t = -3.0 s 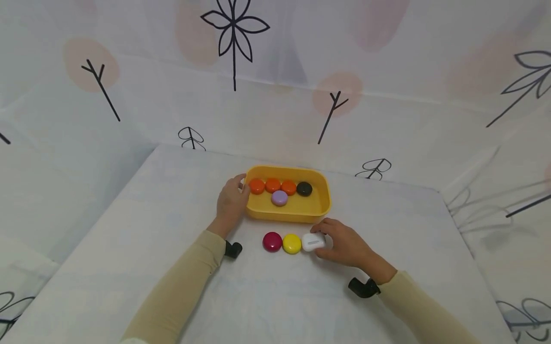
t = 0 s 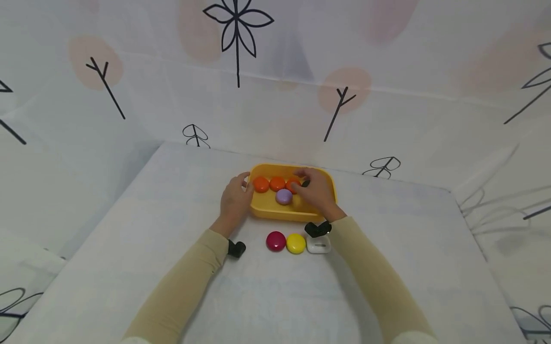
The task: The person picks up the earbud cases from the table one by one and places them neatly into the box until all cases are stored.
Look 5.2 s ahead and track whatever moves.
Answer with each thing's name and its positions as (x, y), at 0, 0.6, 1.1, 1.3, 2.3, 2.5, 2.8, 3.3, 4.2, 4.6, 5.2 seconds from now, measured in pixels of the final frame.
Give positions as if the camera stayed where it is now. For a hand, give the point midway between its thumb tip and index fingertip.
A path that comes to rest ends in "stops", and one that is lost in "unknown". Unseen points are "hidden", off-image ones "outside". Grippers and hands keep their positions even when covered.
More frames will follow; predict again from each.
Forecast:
black round earbud case: (307, 184) (307, 184) (306, 185) (306, 185) (306, 186) (305, 186) (306, 184) (303, 179) (291, 185) (287, 198) (286, 206)
right hand: (301, 180) (305, 186) (310, 187) (312, 187) (312, 187) (311, 188) (310, 187) (307, 180) (297, 186) (292, 199) (293, 208)

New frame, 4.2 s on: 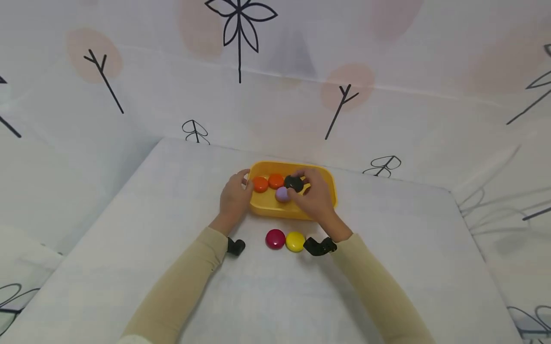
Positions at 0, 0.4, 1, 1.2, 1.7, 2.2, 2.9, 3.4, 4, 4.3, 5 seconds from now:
black round earbud case: (294, 183) (289, 196) (288, 204) (288, 206) (285, 211) (282, 216) (270, 227) (265, 234) (264, 243) (264, 247) (267, 253)
right hand: (298, 184) (293, 197) (294, 206) (293, 209) (291, 214) (286, 219) (275, 232) (270, 239) (269, 247) (270, 252) (272, 259)

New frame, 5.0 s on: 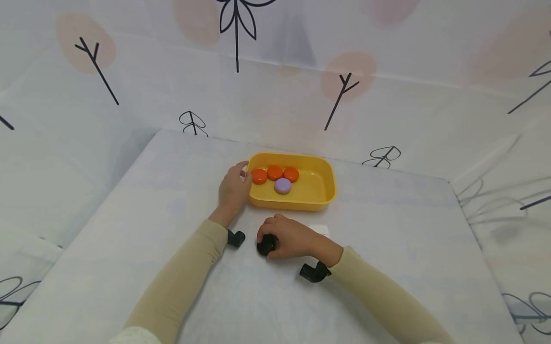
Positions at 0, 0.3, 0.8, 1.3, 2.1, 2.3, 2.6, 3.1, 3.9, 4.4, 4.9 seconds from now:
right hand: (272, 251) (271, 246) (279, 214) (288, 189) (285, 186) (285, 186) (287, 187) (286, 188) (286, 185) (290, 183) (291, 188)

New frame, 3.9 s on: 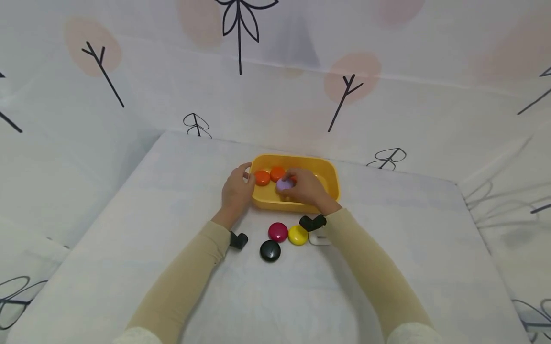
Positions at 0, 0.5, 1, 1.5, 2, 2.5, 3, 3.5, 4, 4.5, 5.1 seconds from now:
lavender round earbud case: (285, 185) (287, 182) (287, 185) (288, 197) (289, 207) (287, 226) (288, 240) (291, 249) (291, 251) stops
right hand: (289, 187) (293, 185) (293, 190) (295, 201) (296, 212) (294, 230) (295, 246) (298, 253) (298, 257) (298, 256) (301, 225)

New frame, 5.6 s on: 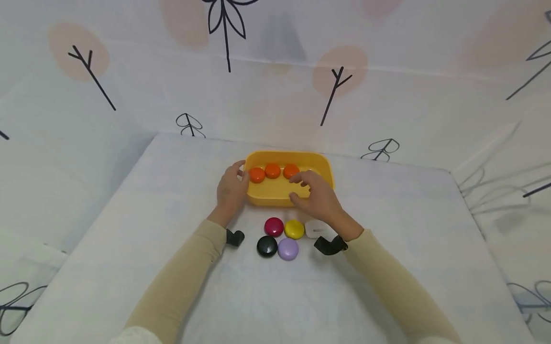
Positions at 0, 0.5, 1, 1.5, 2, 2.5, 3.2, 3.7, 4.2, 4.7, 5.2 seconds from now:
right hand: (299, 190) (299, 175) (298, 168) (299, 168) (296, 172) (298, 174) (297, 174) (296, 175) (293, 169) (294, 163) (299, 168)

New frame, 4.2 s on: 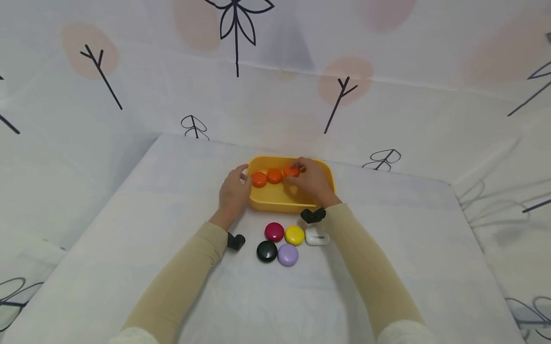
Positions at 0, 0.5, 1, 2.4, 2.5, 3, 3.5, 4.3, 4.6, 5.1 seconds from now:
orange round earbud case: (292, 173) (292, 166) (297, 171) (304, 209) (304, 213) (307, 227) (310, 238) (312, 247) stops
right hand: (296, 174) (298, 168) (303, 173) (310, 214) (311, 219) (313, 233) (317, 245) (319, 253) stops

